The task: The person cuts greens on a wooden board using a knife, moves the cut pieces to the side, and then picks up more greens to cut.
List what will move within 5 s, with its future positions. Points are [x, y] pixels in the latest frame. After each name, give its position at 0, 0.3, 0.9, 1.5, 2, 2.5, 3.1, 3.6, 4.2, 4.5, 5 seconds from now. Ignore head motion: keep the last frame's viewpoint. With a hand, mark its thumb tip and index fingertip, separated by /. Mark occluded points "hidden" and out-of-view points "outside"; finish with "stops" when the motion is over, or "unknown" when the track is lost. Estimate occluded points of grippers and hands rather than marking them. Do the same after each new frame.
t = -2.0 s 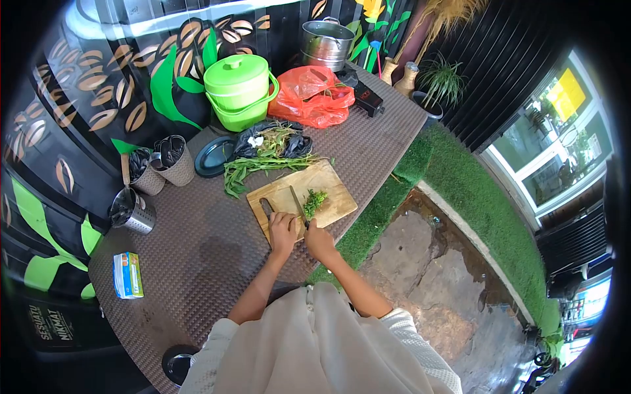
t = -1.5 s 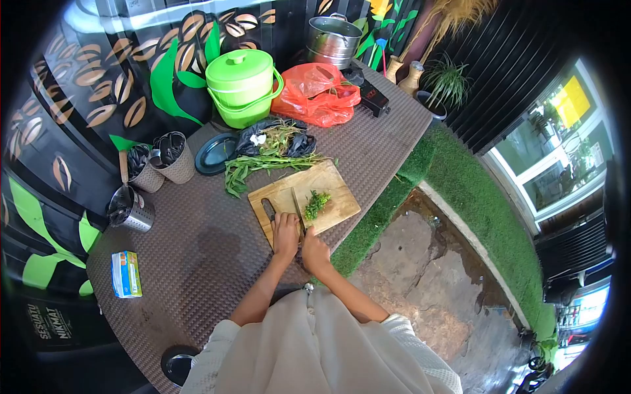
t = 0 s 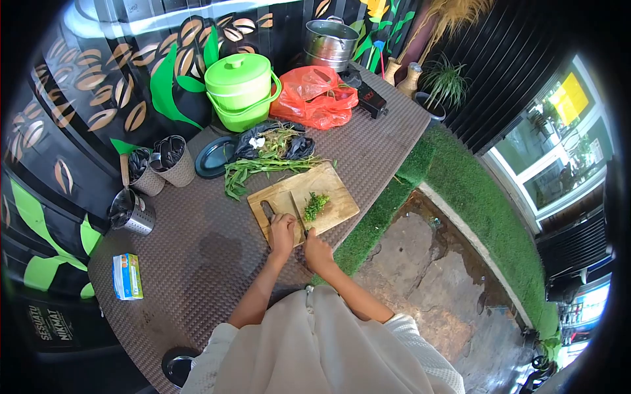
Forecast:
kitchen knife with black handle: [300, 215] [300, 215] [297, 210] [297, 206] [298, 212] [296, 209] [297, 208] [295, 210] [305, 215] [304, 218] [329, 188]
left hand: [292, 220]/[293, 218] [293, 220]/[295, 218] [295, 219]/[296, 218] [295, 221]/[297, 219] [294, 221]/[294, 214] [293, 222]/[293, 220] [291, 223]/[292, 221] [293, 222]/[292, 221] [294, 226]/[294, 221] [293, 228]/[293, 224] [296, 222]/[269, 207]
right hand: [308, 241]/[314, 233] [308, 241]/[316, 233] [307, 234]/[312, 227] [305, 229]/[311, 222] [306, 236]/[312, 230] [304, 232]/[311, 226] [305, 230]/[311, 224] [307, 234]/[311, 224] [311, 236]/[319, 232] [315, 239]/[322, 235] [334, 208]/[342, 207]

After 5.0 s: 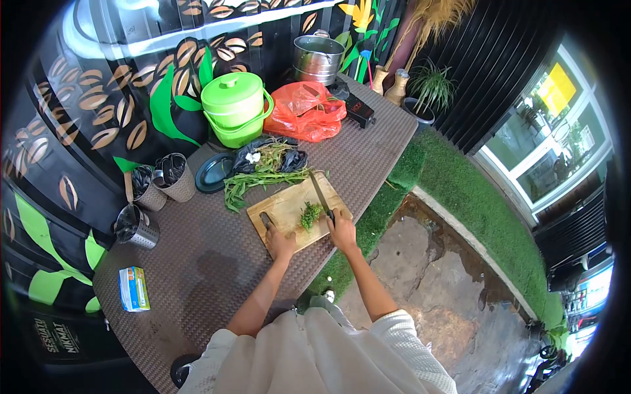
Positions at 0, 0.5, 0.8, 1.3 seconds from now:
kitchen knife with black handle: [322, 197] [326, 191] [327, 196] [319, 212]
left hand: [293, 230]/[268, 218] [298, 216]/[267, 219] [310, 222]/[293, 201] [311, 219]/[307, 205]
right hand: [328, 215]/[335, 214] [335, 205]/[338, 200] [336, 210]/[343, 211] [326, 223]/[334, 227]

